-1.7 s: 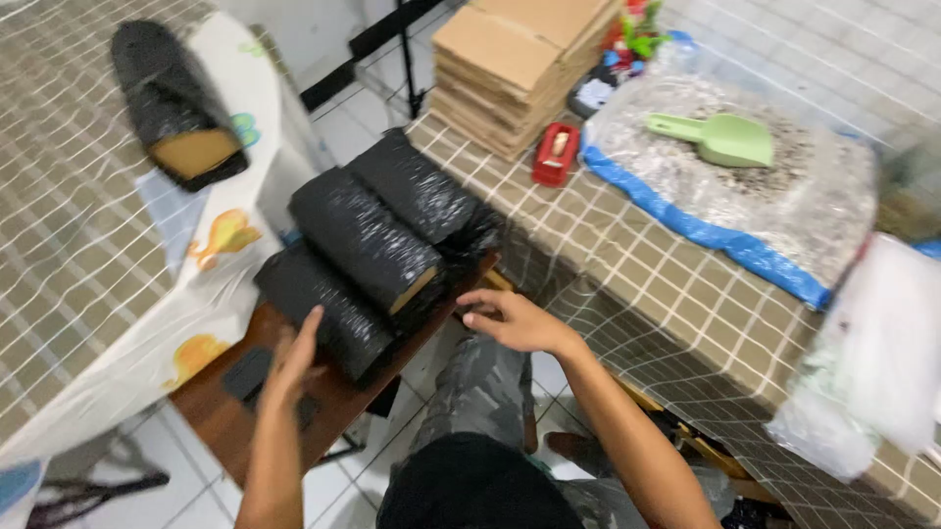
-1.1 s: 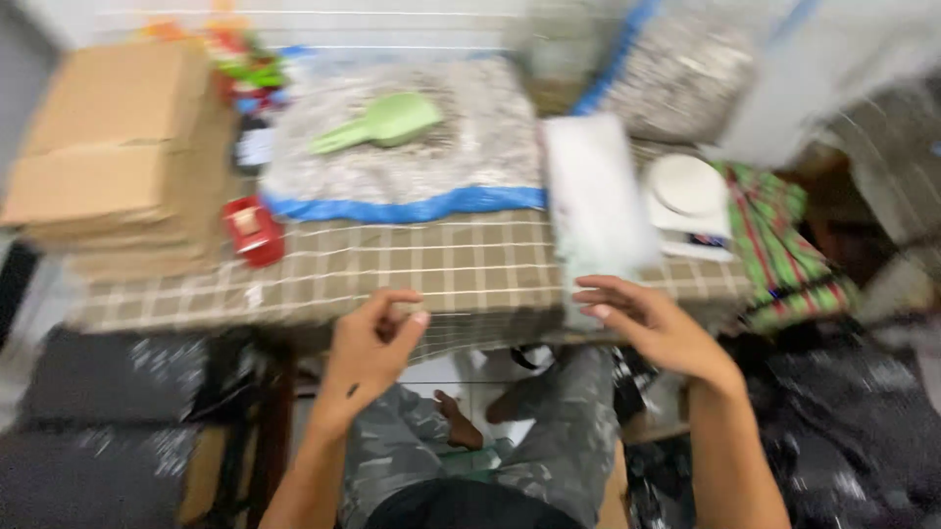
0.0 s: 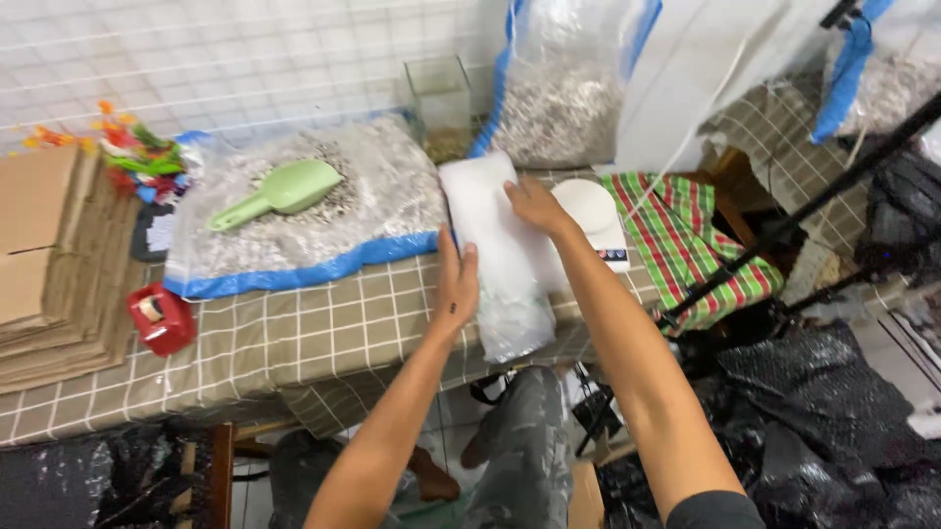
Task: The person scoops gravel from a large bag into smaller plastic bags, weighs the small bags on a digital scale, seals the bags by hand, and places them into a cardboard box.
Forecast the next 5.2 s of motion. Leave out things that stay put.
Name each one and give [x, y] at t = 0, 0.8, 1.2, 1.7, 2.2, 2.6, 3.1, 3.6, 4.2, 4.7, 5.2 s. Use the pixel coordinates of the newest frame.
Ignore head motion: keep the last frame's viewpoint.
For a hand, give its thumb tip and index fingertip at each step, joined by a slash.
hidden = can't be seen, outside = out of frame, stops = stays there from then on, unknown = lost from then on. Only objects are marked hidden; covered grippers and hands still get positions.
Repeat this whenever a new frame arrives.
small clear plastic bag: hidden hidden hidden [504, 266] [404, 245] [347, 293] [344, 294] [328, 292] [316, 274] [313, 292] [352, 378]
left hand: [470, 246]/[447, 229] [439, 257]/[421, 228] [420, 288]/[424, 278] [402, 301]/[409, 288] [323, 270]/[365, 237] [272, 282]/[249, 261] [279, 309]/[213, 275] [379, 313]/[330, 282] [352, 305]/[339, 298] [296, 303]/[315, 307] [327, 311]/[334, 315]
right hand: [502, 181]/[517, 182] [499, 245]/[499, 219] [493, 262]/[491, 258] [508, 242]/[503, 235] [446, 221]/[437, 223] [461, 224]/[389, 263] [384, 273]/[392, 285] [352, 256]/[365, 294] [350, 260]/[344, 271] [329, 295]/[301, 263] [362, 389]/[348, 343]

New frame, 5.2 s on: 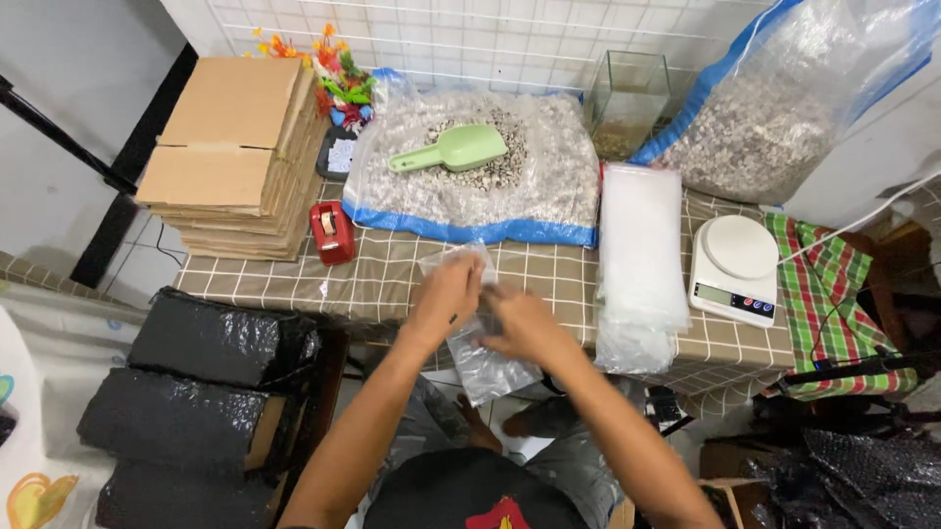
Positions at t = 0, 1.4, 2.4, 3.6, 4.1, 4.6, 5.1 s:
green plastic scoop: [459, 148] [459, 148] [459, 148] [459, 148] [460, 151] [433, 135] [467, 144]
small clear plastic bag: [479, 335] [498, 278] [503, 283] [513, 269] [548, 275] stops
left hand: [478, 271]/[480, 275] [502, 308]/[479, 247] [489, 272]/[486, 254] [509, 252]/[506, 193] [431, 172]/[420, 139] [410, 150]/[413, 125] [452, 151]/[452, 131]
right hand: [482, 347]/[479, 302] [540, 238]/[539, 223] [529, 274]/[514, 269] [562, 224]/[565, 225] [598, 247]/[594, 242] [592, 249]/[581, 245] [592, 251]/[578, 244]

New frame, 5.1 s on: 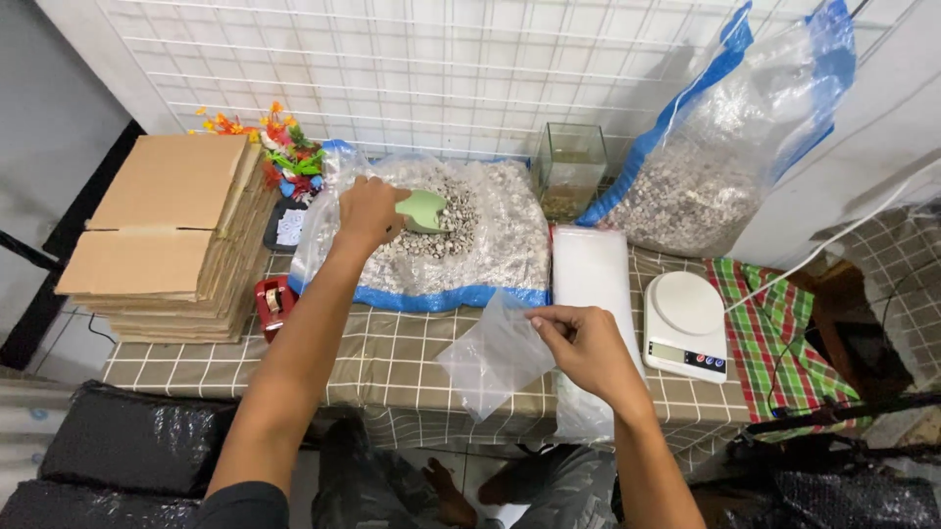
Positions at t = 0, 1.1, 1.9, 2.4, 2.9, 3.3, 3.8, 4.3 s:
green plastic scoop: [418, 210] [356, 211] [349, 208] [372, 151] [405, 190] [423, 212] [422, 215] [400, 208]
small clear plastic bag: [496, 356] [461, 175] [485, 215] [409, 223] [466, 202] [538, 257] [466, 264] [520, 245]
left hand: [403, 218]/[402, 199] [340, 233]/[338, 203] [326, 222]/[333, 189] [360, 142]/[351, 82] unknown
right hand: [540, 325]/[527, 318] [465, 160]/[462, 166] [415, 202]/[407, 208] [412, 154]/[411, 171] [487, 127]/[484, 135] [548, 196]/[538, 188] [504, 208]/[495, 199] [537, 178]/[528, 169]

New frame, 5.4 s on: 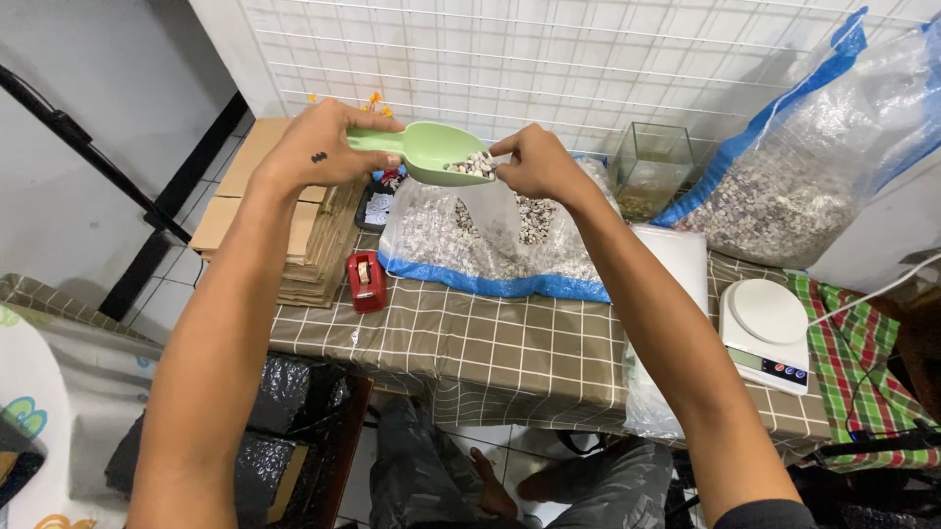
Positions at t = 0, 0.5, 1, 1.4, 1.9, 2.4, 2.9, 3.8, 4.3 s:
green plastic scoop: [432, 151] [487, 136] [476, 69] [497, 205] stops
small clear plastic bag: [494, 213] [501, 214] [535, 215] [589, 278] [600, 289] [565, 273] [564, 270] [532, 241] [528, 248]
left hand: [397, 164]/[403, 129] [459, 109]/[473, 81] [450, 85]/[427, 56] [481, 234]/[478, 191] [580, 376]/[583, 367] [548, 313]/[544, 304] [556, 328]/[542, 322] [527, 240]/[513, 258] [523, 242]/[519, 249]
right hand: [510, 169]/[489, 156] [523, 162]/[526, 166] [576, 163]/[544, 153] [612, 210]/[575, 215] [653, 197]/[629, 190] [567, 305]/[563, 302] [549, 336]/[557, 315] [543, 246]/[545, 256] [545, 234]/[542, 237]

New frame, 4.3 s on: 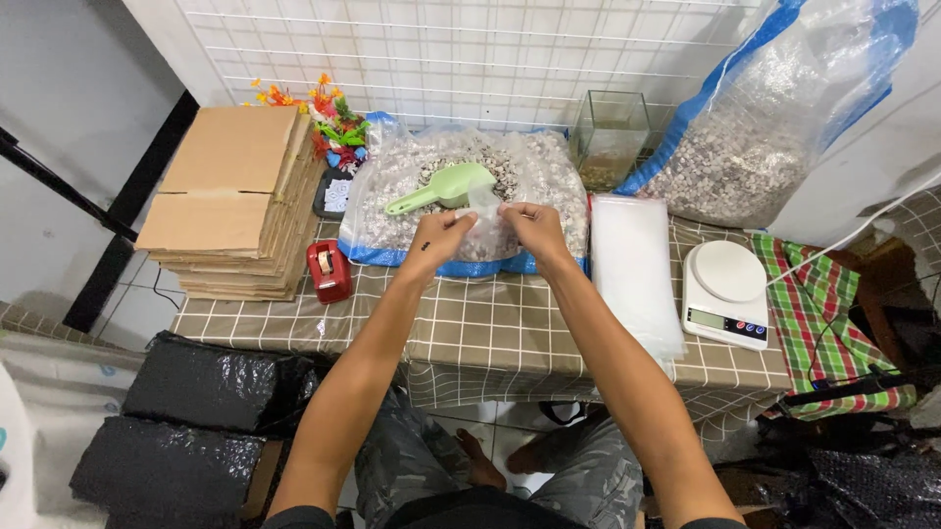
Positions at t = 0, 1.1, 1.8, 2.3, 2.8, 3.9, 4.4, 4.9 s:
small clear plastic bag: [487, 223] [490, 226] [500, 265] [508, 266] [522, 269] [548, 246] [744, 186] [783, 205]
left hand: [480, 218]/[478, 225] [469, 206]/[473, 198] [496, 242]/[467, 207] [497, 219]/[497, 200] [505, 234]/[494, 215] [555, 254]/[544, 261] [752, 181]/[727, 202] [795, 194]/[765, 215]
right hand: [502, 208]/[501, 211] [517, 191]/[506, 190] [514, 228]/[506, 220] [573, 229]/[567, 228] [571, 242]/[575, 243] [715, 323]/[722, 308] [730, 330]/[741, 320] [739, 327]/[747, 317]

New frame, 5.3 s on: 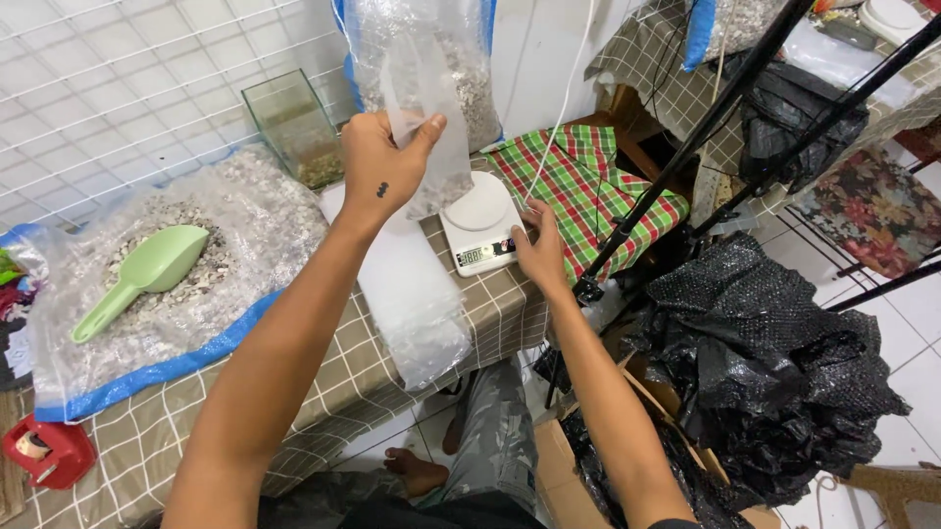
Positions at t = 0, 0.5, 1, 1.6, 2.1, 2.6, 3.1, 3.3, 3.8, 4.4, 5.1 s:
small clear plastic bag: [431, 132] [463, 141] [475, 149] [477, 148] [479, 150] [465, 128] [224, 177] [160, 244] [171, 286] [93, 261] [385, 143]
left hand: [432, 121]/[419, 157] [458, 123]/[448, 147] [474, 133]/[466, 148] [495, 155]/[478, 142] [494, 165]/[464, 117] [465, 134]/[453, 161] [239, 241]/[258, 236] [176, 303]/[203, 308] [133, 295]/[171, 306] [15, 243]/[80, 254] [399, 118]/[392, 150]
right hand: [513, 230]/[528, 198] [511, 237]/[520, 212] [507, 242]/[517, 214] [520, 236]/[519, 216] [522, 234]/[519, 215] [487, 223]/[522, 179] [270, 272]/[283, 258] [200, 298]/[240, 285] [181, 266]/[214, 283] [87, 224]/[117, 268] [471, 198]/[451, 197]

